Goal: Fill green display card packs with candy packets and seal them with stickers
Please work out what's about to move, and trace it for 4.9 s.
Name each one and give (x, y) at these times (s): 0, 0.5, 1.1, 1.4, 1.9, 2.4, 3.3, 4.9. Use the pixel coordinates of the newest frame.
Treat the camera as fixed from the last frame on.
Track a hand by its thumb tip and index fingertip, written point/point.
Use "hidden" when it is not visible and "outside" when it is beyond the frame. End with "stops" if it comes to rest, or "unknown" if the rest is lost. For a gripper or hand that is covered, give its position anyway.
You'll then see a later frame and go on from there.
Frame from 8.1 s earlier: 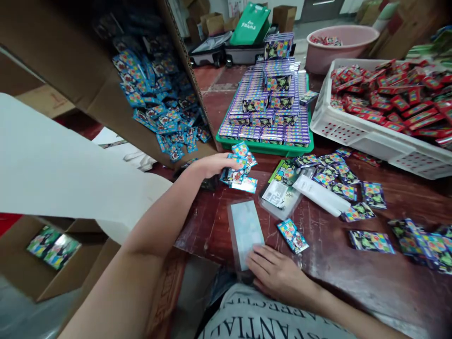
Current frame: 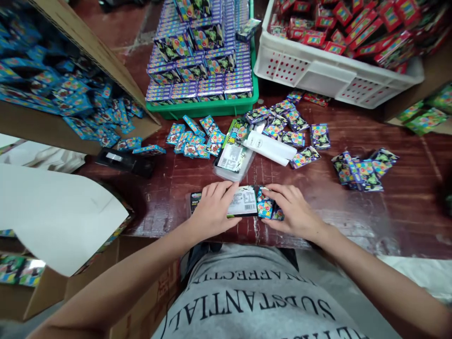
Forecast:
green display card pack: (225, 202) (233, 201) (241, 193) (245, 196) (245, 187) (254, 194) stops
purple candy packet: (278, 211) (285, 211) (284, 184) (282, 200) (280, 190) hidden hidden hidden
red candy packet: hidden hidden hidden hidden hidden hidden (306, 174) (290, 211)
red candy packet: hidden hidden hidden hidden hidden hidden (324, 179) (308, 214)
green candy packet: hidden hidden hidden hidden hidden (442, 106) hidden (326, 248)
left hand: (239, 216)/(239, 184) (244, 220)/(250, 186) (251, 208)/(254, 177) (254, 212)/(259, 179) (252, 201)/(265, 173) (343, 69)/(362, 21) (308, 189)/(296, 180) (138, 310)/(160, 298)
right hand: (269, 219)/(264, 191) (286, 235)/(280, 192) (287, 201)/(287, 183) (287, 216)/(283, 196) (286, 214)/(285, 193) (413, 118)/outside unknown

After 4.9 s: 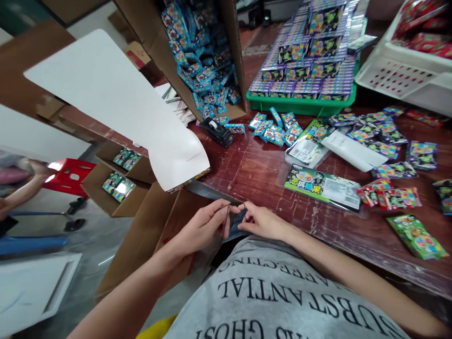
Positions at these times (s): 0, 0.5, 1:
left hand: (230, 209)/(236, 215) (221, 234)/(233, 241) unknown
right hand: (241, 228)/(234, 213) (310, 258)/(297, 263) (362, 270)/(316, 243)

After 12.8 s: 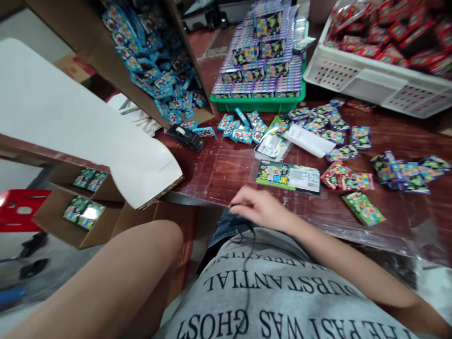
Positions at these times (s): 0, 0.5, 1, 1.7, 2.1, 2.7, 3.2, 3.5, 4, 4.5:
green display card pack: (287, 176) (287, 176) (278, 167) (272, 171) (275, 170) (260, 179) (260, 182) (257, 179) (265, 174) (287, 167)
red candy packet: (335, 175) (335, 175) (335, 175) (363, 193) (312, 195) (311, 198) (287, 199) (283, 194) hidden hidden
red candy packet: (356, 182) (356, 182) (356, 182) (370, 173) (363, 179) stops
green candy packet: (363, 208) (365, 198) (353, 196) (339, 195) (342, 186) (328, 200) (299, 193) (305, 188) (308, 167) (306, 147)
right hand: (233, 215)/(233, 213) (359, 199)/(365, 179) (331, 202)/(343, 179) (371, 176)/(372, 163) (334, 195)/(336, 169) (311, 204)/(319, 173) (291, 204)/(291, 172) (303, 206)/(300, 176) (303, 191)/(301, 163) (310, 166)/(309, 151)

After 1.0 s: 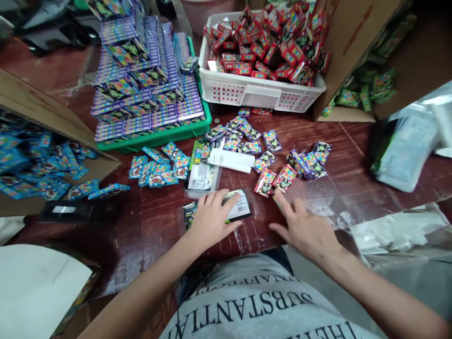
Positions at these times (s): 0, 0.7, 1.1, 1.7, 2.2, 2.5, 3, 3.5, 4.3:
green display card pack: (216, 209) (211, 217) (214, 214) (202, 232) (203, 237) (199, 233) (203, 227) (221, 212) (211, 235)
red candy packet: (265, 182) (293, 199) (260, 216) (261, 217) (240, 232) (236, 225) hidden hidden hidden
red candy packet: (285, 178) (291, 179) (289, 186) stops
green candy packet: (286, 215) (276, 216) (274, 211) (270, 229) (243, 236) (248, 223) (240, 203) (229, 184) hidden
left hand: (239, 221)/(239, 197) (277, 232)/(275, 194) (234, 235)/(234, 195) (214, 248)/(218, 217) (214, 251)/(217, 219) (212, 248)/(216, 218) (218, 240)/(217, 209) (234, 216)/(212, 186) (198, 204)/(199, 200)
right hand: (274, 225)/(275, 195) (289, 198)/(287, 180) (272, 223)/(264, 192) (259, 235)/(253, 202) (242, 247)/(227, 217) (253, 241)/(238, 213) (247, 228)/(232, 202) (241, 203)/(235, 184) (221, 205)/(214, 193)

